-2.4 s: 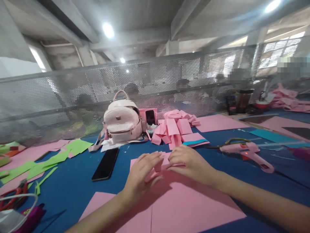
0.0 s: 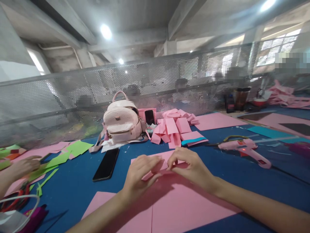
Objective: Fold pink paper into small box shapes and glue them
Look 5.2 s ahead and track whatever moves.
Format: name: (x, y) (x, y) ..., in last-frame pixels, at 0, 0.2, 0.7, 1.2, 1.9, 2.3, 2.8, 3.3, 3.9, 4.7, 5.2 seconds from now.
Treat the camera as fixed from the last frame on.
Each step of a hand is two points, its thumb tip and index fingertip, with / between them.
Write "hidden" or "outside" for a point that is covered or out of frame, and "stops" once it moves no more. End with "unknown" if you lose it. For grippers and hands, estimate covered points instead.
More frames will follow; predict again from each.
small folded pink paper box: (164, 167) (163, 172) (162, 179) (165, 172) (166, 172) (166, 172) (164, 170) (169, 172) (166, 172) stops
left hand: (161, 172)/(164, 158) (156, 164)/(163, 159) (163, 168)/(168, 174) (159, 168)/(163, 151) (154, 161)/(159, 162) (154, 161)/(158, 162) (153, 160)/(154, 163) (151, 159)/(151, 165) (153, 160)/(152, 161) (152, 160)/(154, 145) (154, 161)/(153, 144)
right hand: (168, 164)/(171, 169) (167, 168)/(173, 170) (166, 170)/(170, 171) (162, 158)/(166, 159) (161, 159)/(157, 160) (160, 158)/(157, 160) (159, 154)/(159, 157) (160, 157)/(161, 159) (157, 155)/(157, 158) (157, 151)/(159, 153) (156, 150)/(160, 152)

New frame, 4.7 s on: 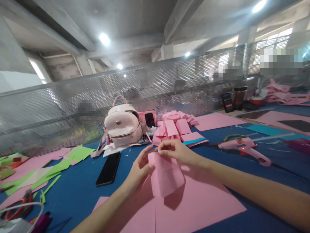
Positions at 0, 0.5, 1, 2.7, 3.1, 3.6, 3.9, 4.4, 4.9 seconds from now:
small folded pink paper box: (166, 173) (166, 173) (167, 174) (159, 160) (154, 150) (153, 147) (154, 148) (155, 150) (154, 150)
left hand: (153, 163)/(154, 147) (155, 163)/(153, 146) (164, 184)/(161, 152) (151, 158)/(156, 159) (149, 158)/(151, 152) (150, 159)/(149, 153) (142, 150)/(150, 151) (144, 162)/(151, 159) (142, 154)/(143, 164)
right hand: (157, 153)/(159, 155) (157, 153)/(161, 155) (161, 152)/(164, 155) (169, 173)/(167, 181) (173, 154)/(166, 158) (165, 147)/(168, 147) (166, 146)/(166, 144) (166, 149)/(166, 148) (166, 152)/(165, 150)

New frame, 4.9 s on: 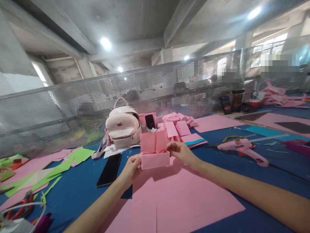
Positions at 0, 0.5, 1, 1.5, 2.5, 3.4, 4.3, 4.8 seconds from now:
small folded pink paper box: (155, 151) (156, 151) (153, 162) (151, 165) (150, 166) (194, 196) (192, 193) (191, 192)
left hand: (143, 155)/(144, 164) (145, 155)/(149, 158) (152, 160)/(154, 156) (155, 159)/(151, 151) (156, 164)/(151, 153) (184, 203)/(187, 198) (186, 198)/(180, 202) unknown
right hand: (166, 153)/(166, 151) (167, 154)/(166, 152) (166, 158)/(166, 159) (165, 162)/(166, 163) (163, 164)/(166, 164) (183, 179)/(182, 185) (184, 181)/(180, 187) (183, 180)/(182, 184)

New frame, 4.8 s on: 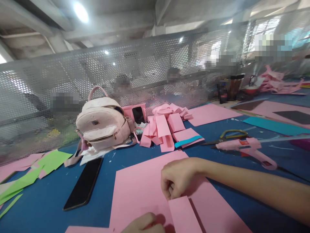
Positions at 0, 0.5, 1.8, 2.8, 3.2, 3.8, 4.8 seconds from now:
small folded pink paper box: (185, 217) (186, 218) (136, 173) (132, 181) (133, 179) (131, 177) (139, 163)
right hand: (176, 197)/(174, 204) (176, 197)/(173, 203) (155, 166)/(152, 167) (152, 172)/(151, 176) (150, 181)/(151, 178) (145, 176)/(147, 170) (147, 166)/(141, 153)

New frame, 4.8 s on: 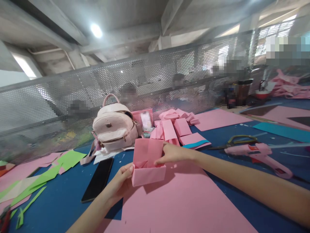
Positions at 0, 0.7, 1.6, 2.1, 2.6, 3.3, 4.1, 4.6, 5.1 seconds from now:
small folded pink paper box: (148, 163) (147, 161) (147, 162) (147, 168) (145, 178) (146, 178) (144, 169) stops
left hand: (136, 166)/(141, 169) (136, 164)/(139, 163) (135, 164)/(138, 168) (140, 170)/(144, 171) (144, 175)/(150, 171) (148, 174)/(155, 172) (135, 171)/(137, 154) (135, 170)/(138, 154) (134, 168)/(138, 154)
right hand: (156, 166)/(149, 154) (155, 165)/(148, 154) (152, 165)/(149, 158) (143, 166)/(137, 149) (144, 169)/(145, 166) (145, 166)/(147, 172) (144, 164)/(145, 167) (145, 163)/(142, 167) (145, 161)/(141, 164)

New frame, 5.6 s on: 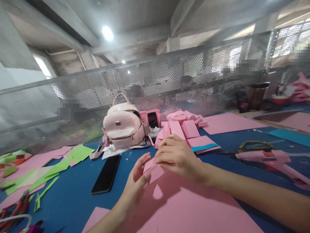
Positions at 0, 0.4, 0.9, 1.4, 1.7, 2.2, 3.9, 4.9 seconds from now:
small folded pink paper box: (155, 168) (155, 168) (156, 167) (158, 166) (159, 166) (159, 163) (162, 154) (159, 158)
left hand: (148, 169)/(149, 154) (147, 169)/(149, 154) (150, 168)/(151, 170) (143, 163)/(143, 171) (153, 178)/(152, 165) (153, 174)/(150, 159) unknown
right hand: (154, 159)/(154, 164) (154, 159)/(155, 164) (157, 158)/(155, 164) (160, 156)/(157, 162) (161, 158)/(155, 163) (162, 156)/(156, 159) (166, 147)/(161, 152) (163, 150)/(159, 156)

